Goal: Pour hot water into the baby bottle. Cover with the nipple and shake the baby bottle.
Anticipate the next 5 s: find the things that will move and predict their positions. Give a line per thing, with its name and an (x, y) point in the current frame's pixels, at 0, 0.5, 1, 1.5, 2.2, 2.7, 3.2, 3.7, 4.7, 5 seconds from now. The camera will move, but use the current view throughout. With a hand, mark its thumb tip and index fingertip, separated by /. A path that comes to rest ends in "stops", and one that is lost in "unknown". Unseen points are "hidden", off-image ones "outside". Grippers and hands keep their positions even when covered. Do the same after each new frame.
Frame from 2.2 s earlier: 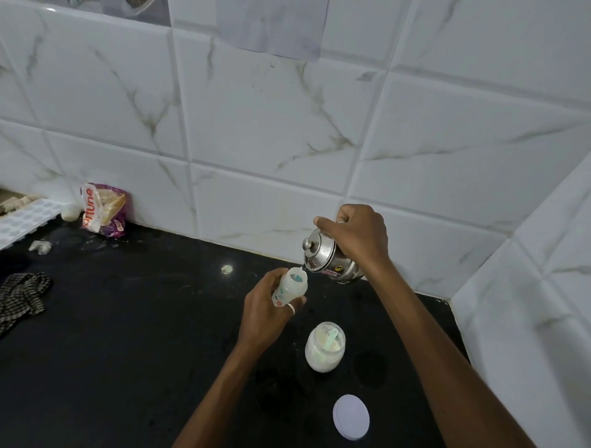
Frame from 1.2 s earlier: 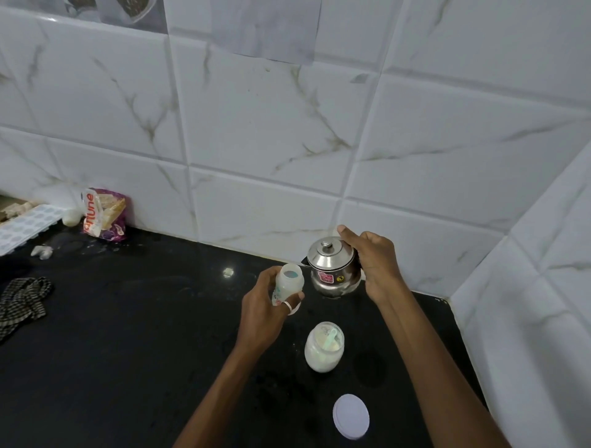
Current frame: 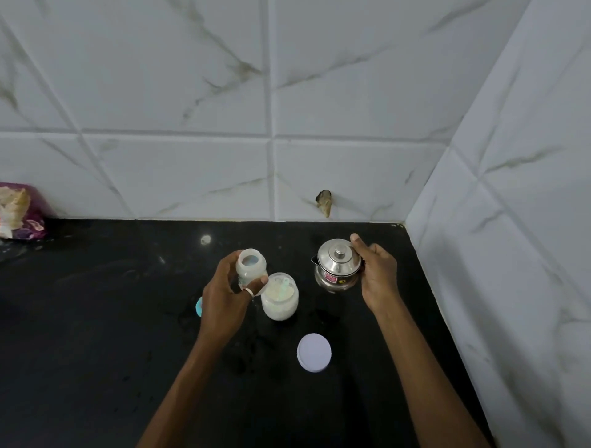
small steel kettle with lid: (338, 265) (338, 282) (336, 288) stops
clear plastic baby bottle: (251, 272) (262, 278) (264, 290) (267, 297) (257, 312) (202, 321) (146, 324) (138, 310) (142, 305) (158, 271)
bottle nipple with blue ring: (200, 307) (200, 307) (200, 307) (200, 307) (200, 307) (200, 307) (200, 307) (203, 306) (206, 291) (206, 247)
left hand: (265, 282)/(247, 256) (275, 288)/(258, 264) (278, 297)/(259, 274) (282, 304)/(262, 280) (268, 319)/(253, 293) (215, 329)/(197, 301) (157, 334)/(145, 304) (151, 319)/(137, 293) (154, 314)/(141, 290) (172, 279)/(158, 253)
right hand: (350, 240)/(368, 259) (347, 261)/(361, 275) (344, 265)/(357, 281) (344, 270)/(358, 286) (352, 261)/(355, 263) (302, 264)/(306, 265) (222, 283)/(227, 281) (192, 316)/(212, 285) (194, 304)/(201, 280) (191, 260)/(202, 236)

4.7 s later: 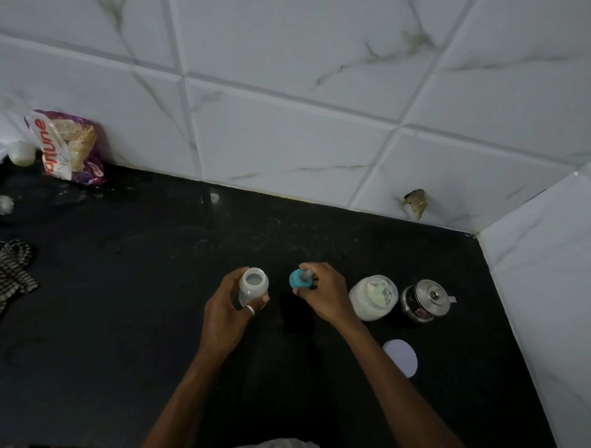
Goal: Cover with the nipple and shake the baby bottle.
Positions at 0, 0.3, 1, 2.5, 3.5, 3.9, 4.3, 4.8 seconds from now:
clear plastic baby bottle: (253, 288) (292, 262) (366, 234) (373, 240) stops
bottle nipple with blue ring: (302, 278) (337, 241) (385, 207) (390, 218) (386, 217) stops
left hand: (266, 301)/(251, 271) (307, 274)/(292, 241) (389, 248)/(365, 203) (399, 249)/(378, 206) stops
right hand: (295, 292)/(300, 267) (330, 257)/(337, 230) (396, 230)/(378, 187) (401, 236)/(374, 204) (372, 214)/(399, 203) (402, 234)/(374, 206) (379, 215)/(389, 191) (376, 212)/(390, 203)

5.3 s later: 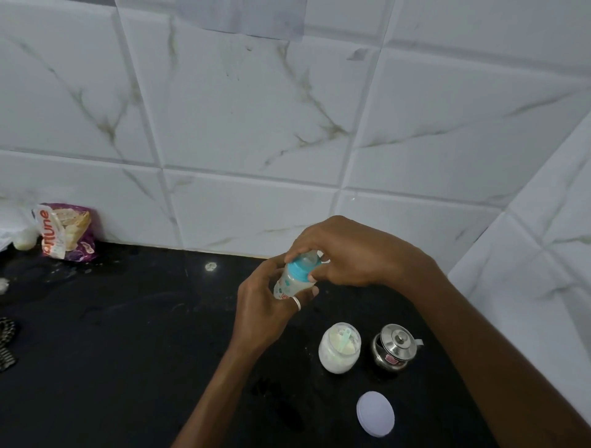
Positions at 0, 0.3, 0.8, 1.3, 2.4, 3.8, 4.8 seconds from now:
clear plastic baby bottle: (292, 284) (290, 286) (297, 292) (293, 285) (297, 296) (285, 313) (306, 282)
bottle nipple with blue ring: (304, 265) (302, 263) (305, 268) (304, 263) (301, 261) (300, 270) (334, 255)
left hand: (315, 288)/(295, 255) (314, 291)/(293, 256) (315, 294)/(297, 259) (304, 291)/(296, 257) (312, 289)/(291, 254) (223, 275)/(251, 270) (229, 277)/(255, 276)
right hand: (310, 274)/(285, 256) (292, 272)/(292, 245) (303, 282)/(285, 257) (286, 267)/(294, 244) (309, 279)/(304, 264) (288, 298)/(288, 274) (301, 276)/(307, 259)

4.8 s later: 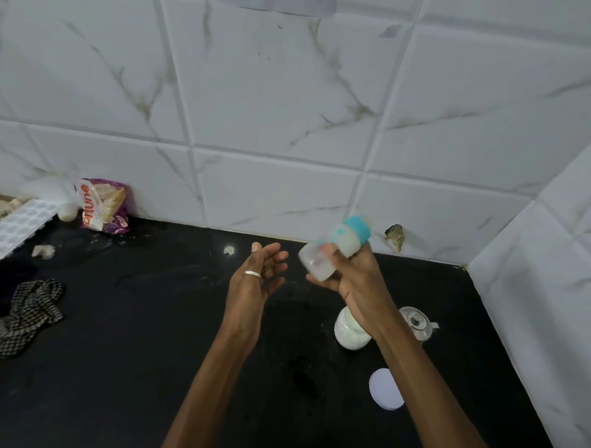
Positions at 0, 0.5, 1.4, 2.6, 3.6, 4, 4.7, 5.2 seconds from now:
clear plastic baby bottle: (329, 254) (336, 250) (340, 261) (344, 267) (332, 277) (347, 267) (332, 289) (353, 269)
bottle nipple with blue ring: (356, 229) (365, 227) (367, 236) (370, 239) (353, 247) (374, 245) (346, 256) (381, 247)
left hand: (257, 245)/(280, 247) (264, 243)/(285, 246) (268, 249)/(289, 249) (267, 252)/(289, 253) stops
right hand: (325, 247)/(330, 233) (334, 243)/(336, 233) (339, 256)/(337, 243) (342, 258)/(340, 248) (331, 271)/(329, 256) (347, 260)/(342, 251) (331, 284)/(329, 267) (355, 264)/(348, 254)

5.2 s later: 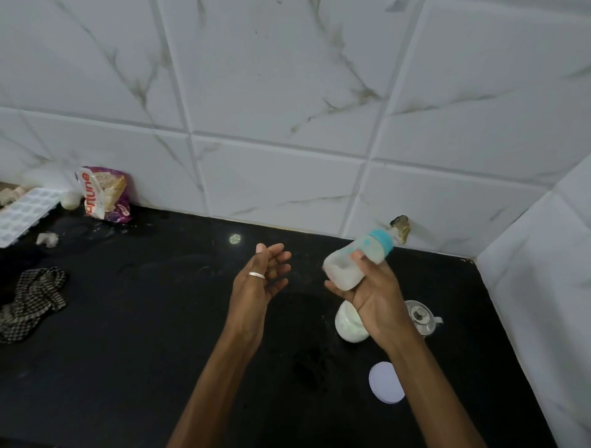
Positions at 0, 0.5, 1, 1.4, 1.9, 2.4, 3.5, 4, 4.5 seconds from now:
clear plastic baby bottle: (353, 263) (343, 273) (333, 285) (341, 279) (332, 287) (349, 271) (337, 281) (333, 283) (342, 279)
bottle nipple with blue ring: (382, 240) (368, 246) (353, 252) (364, 250) (349, 254) (376, 250) (358, 249) (353, 252) (366, 251)
right hand: (355, 258)/(348, 247) (337, 263)/(341, 252) (330, 279)/(332, 259) (337, 272)/(338, 256) (328, 281)/(329, 262) (344, 260)/(342, 255) (338, 271)/(335, 257) (332, 276)/(331, 260) (339, 269)/(338, 258)

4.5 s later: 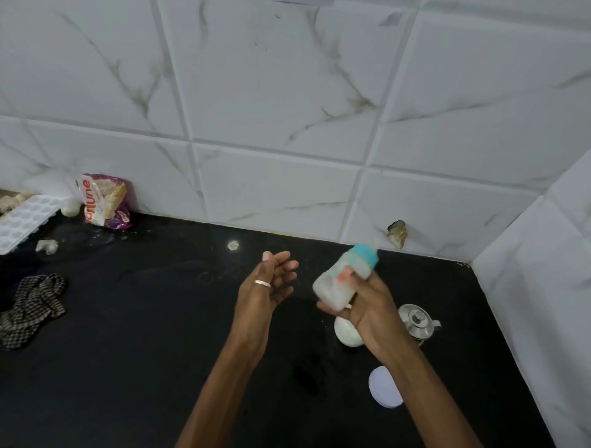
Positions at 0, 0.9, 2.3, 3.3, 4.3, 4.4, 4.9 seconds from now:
clear plastic baby bottle: (341, 282) (335, 290) (323, 302) (334, 292) (352, 271) (332, 294) (351, 272)
bottle nipple with blue ring: (364, 255) (355, 258) (336, 265) (351, 257) (379, 246) (345, 258) (377, 247)
left hand: (268, 255)/(290, 256) (270, 255)/(292, 256) (273, 258)/(295, 261) (279, 257)/(300, 261) stops
right hand: (338, 272)/(337, 262) (337, 278)/(332, 267) (320, 296)/(317, 275) (333, 283)/(329, 266) (351, 264)/(347, 254) (333, 286)/(328, 268) (351, 259)/(346, 254)

